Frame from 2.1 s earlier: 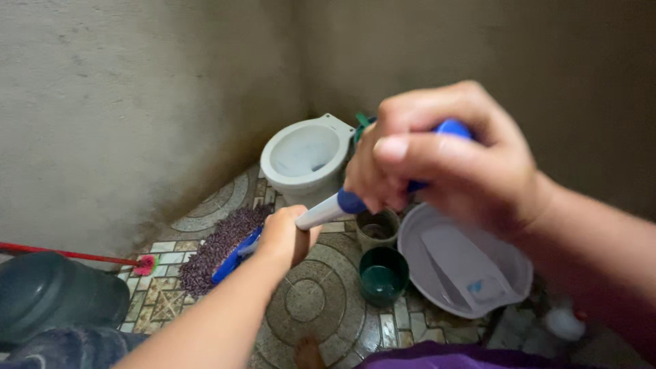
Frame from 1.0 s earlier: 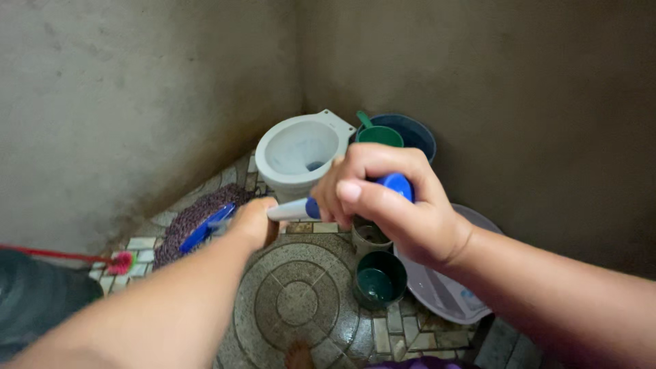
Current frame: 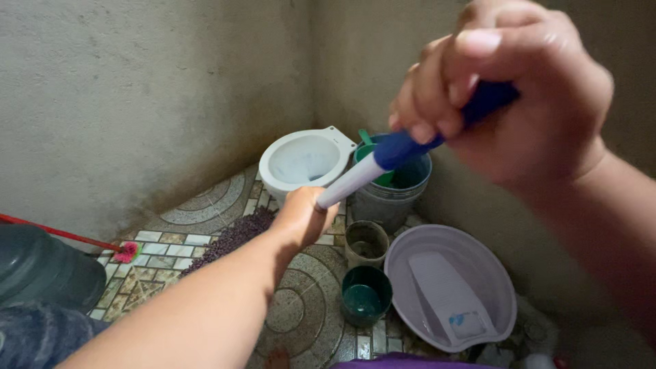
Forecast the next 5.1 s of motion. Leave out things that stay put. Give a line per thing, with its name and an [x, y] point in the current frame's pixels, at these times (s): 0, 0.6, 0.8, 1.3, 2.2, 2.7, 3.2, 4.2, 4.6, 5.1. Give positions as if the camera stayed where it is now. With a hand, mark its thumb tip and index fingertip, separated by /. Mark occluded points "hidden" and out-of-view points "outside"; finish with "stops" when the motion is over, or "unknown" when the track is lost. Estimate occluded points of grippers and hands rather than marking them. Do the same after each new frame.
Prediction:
mop with blue and white handle and purple head: [330, 196] [283, 201] [294, 194] [303, 200] [259, 201] [289, 180] [263, 183] [221, 159] [253, 171] [314, 207]
left hand: [333, 204]/[334, 214] [296, 219]/[283, 208] [312, 207]/[303, 203] [290, 198]/[292, 201] [272, 198]/[277, 198] [283, 184]/[287, 185] [265, 189]/[270, 191] [250, 165]/[255, 168] [272, 174]/[271, 171] [304, 200]/[305, 201]
right hand: [489, 48]/[475, 113] [324, 154]/[335, 183] [361, 124]/[368, 163] [423, 44]/[429, 101] [262, 171]/[277, 194] [343, 15]/[354, 89] [263, 91]/[279, 125] [181, 90]/[198, 116] [252, 57]/[272, 95] outside/[460, 80]

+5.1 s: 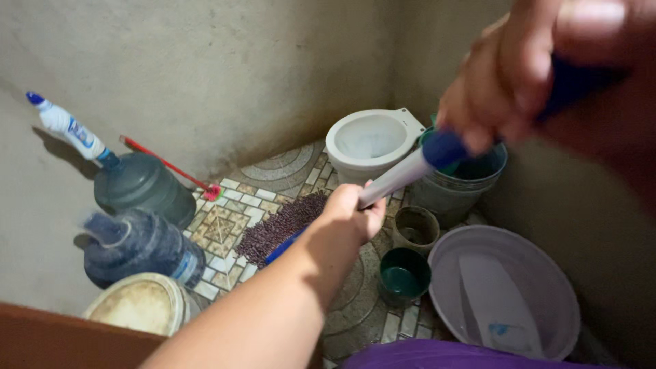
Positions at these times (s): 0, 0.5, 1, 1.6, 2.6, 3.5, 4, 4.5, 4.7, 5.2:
mop with blue and white handle and purple head: [371, 194] [342, 207] [342, 195] [319, 215] [313, 200] [348, 205] [286, 238] [356, 212] [363, 200] [298, 197]
left hand: [363, 186]/[363, 187] [337, 202]/[337, 206] [334, 191]/[335, 197] [315, 205]/[317, 210] [311, 195]/[313, 198] [330, 193]/[338, 195] [290, 219]/[292, 217] [343, 199]/[347, 199] [350, 196]/[352, 198] [303, 196]/[304, 198]
right hand: [554, 29]/[528, 103] [449, 114]/[458, 155] [429, 133]/[436, 172] [371, 245]/[396, 251] [384, 140]/[392, 176] [607, 0]/[576, 81] [346, 215]/[355, 237] [607, 5]/[573, 91] outside/[567, 80] [326, 172]/[341, 196]

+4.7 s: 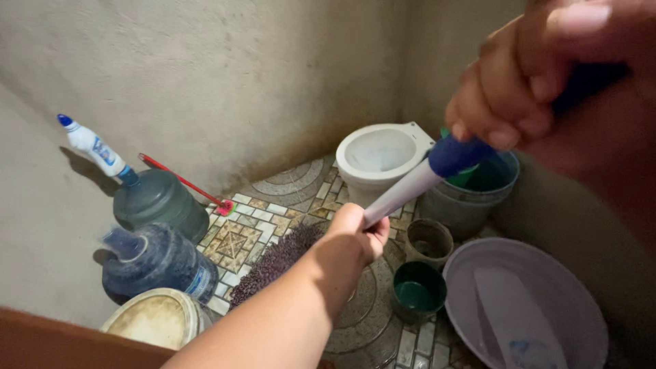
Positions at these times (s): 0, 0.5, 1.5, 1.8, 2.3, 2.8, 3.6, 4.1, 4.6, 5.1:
mop with blue and white handle and purple head: [375, 212] [316, 211] [405, 244] [369, 227] [335, 226] [392, 235] [355, 212] [343, 206] [318, 193] [337, 202]
left hand: [366, 209]/[368, 211] [321, 211]/[323, 213] [410, 235]/[411, 240] [381, 226]/[382, 229] [347, 221]/[348, 225] [400, 236]/[403, 236] [366, 212]/[366, 215] [361, 210]/[363, 215] [341, 195]/[342, 197] [360, 202]/[365, 205]
right hand: [559, 26]/[542, 97] [335, 187]/[351, 208] [585, 243]/[560, 284] [462, 209]/[451, 244] [354, 249]/[354, 270] [559, 221]/[541, 263] [398, 181]/[410, 211] [349, 189]/[363, 212] [301, 171]/[309, 193] [354, 148]/[368, 193]

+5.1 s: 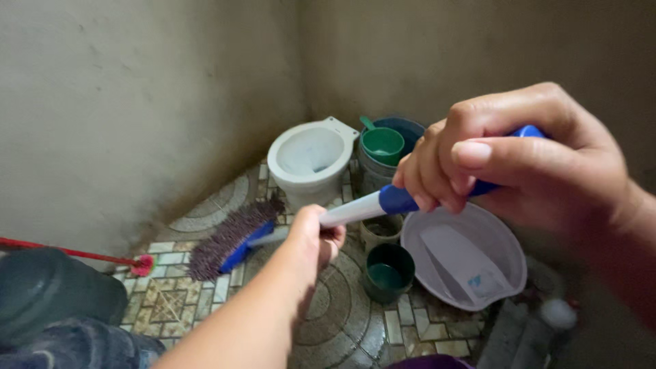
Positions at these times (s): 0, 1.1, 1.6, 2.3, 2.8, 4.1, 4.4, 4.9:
mop with blue and white handle and purple head: [332, 217] [301, 221] [303, 222] [332, 230] [253, 196] [323, 221] [278, 198] [307, 201]
left hand: [326, 211]/[330, 212] [301, 223]/[302, 225] [302, 221]/[306, 224] [325, 225]/[327, 230] [264, 198]/[266, 203] [312, 220]/[312, 221] [276, 201]/[277, 204] [303, 206]/[305, 211]
right hand: [473, 149]/[477, 193] [355, 201]/[369, 224] [371, 181]/[387, 218] [474, 209]/[466, 240] [260, 175]/[278, 191] [413, 188]/[427, 214] [327, 172]/[337, 190] [376, 148]/[387, 182]

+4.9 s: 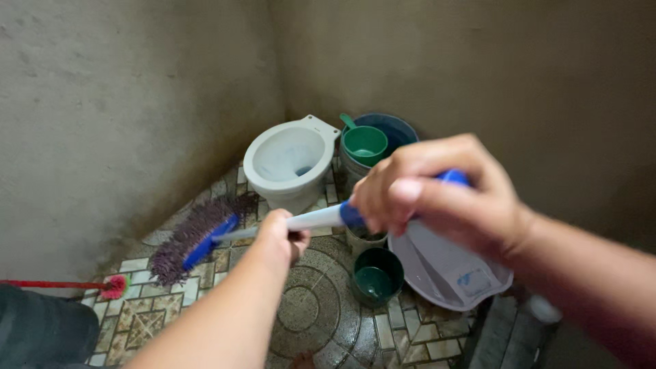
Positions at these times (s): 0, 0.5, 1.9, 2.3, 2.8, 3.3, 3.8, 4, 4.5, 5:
mop with blue and white handle and purple head: [299, 222] [383, 242] [348, 240] [372, 247] [277, 235] [310, 232] [366, 245] [357, 239] [270, 241] [298, 246]
left hand: [291, 218]/[293, 223] [351, 229]/[353, 227] [325, 226]/[327, 228] [339, 235]/[340, 234] [271, 225]/[270, 227] [298, 224]/[300, 227] [344, 229]/[344, 228] [335, 228]/[334, 228] [267, 229]/[266, 230] [291, 231]/[289, 234]
right hand: [402, 190]/[412, 225] outside [566, 204]/[559, 236] outside/[642, 256] [361, 254]/[374, 270] [427, 210]/[434, 241] outside outside/[602, 240] [336, 270]/[348, 288] [421, 248]/[425, 281]

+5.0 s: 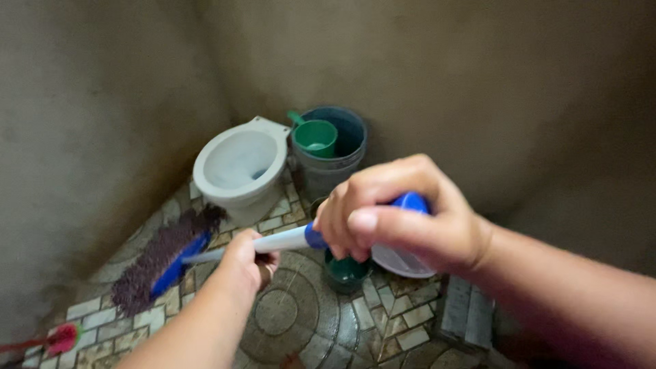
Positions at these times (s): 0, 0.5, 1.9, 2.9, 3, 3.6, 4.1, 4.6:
mop with blue and white handle and purple head: [266, 244] [311, 240] [317, 236] [234, 240] [244, 239] [352, 238] [281, 228] [257, 241]
left hand: [262, 233]/[260, 236] [297, 231]/[296, 233] [299, 227]/[298, 230] [230, 232]/[232, 234] [238, 233]/[240, 235] [325, 233]/[325, 234] [276, 225]/[275, 227] [248, 236]/[249, 241]
right hand: [365, 219]/[376, 250] [494, 186]/[489, 223] [525, 164]/[508, 210] [290, 233]/[312, 256] [309, 227]/[329, 253] [618, 151]/[589, 200] [394, 194]/[400, 221] [348, 227]/[355, 250]

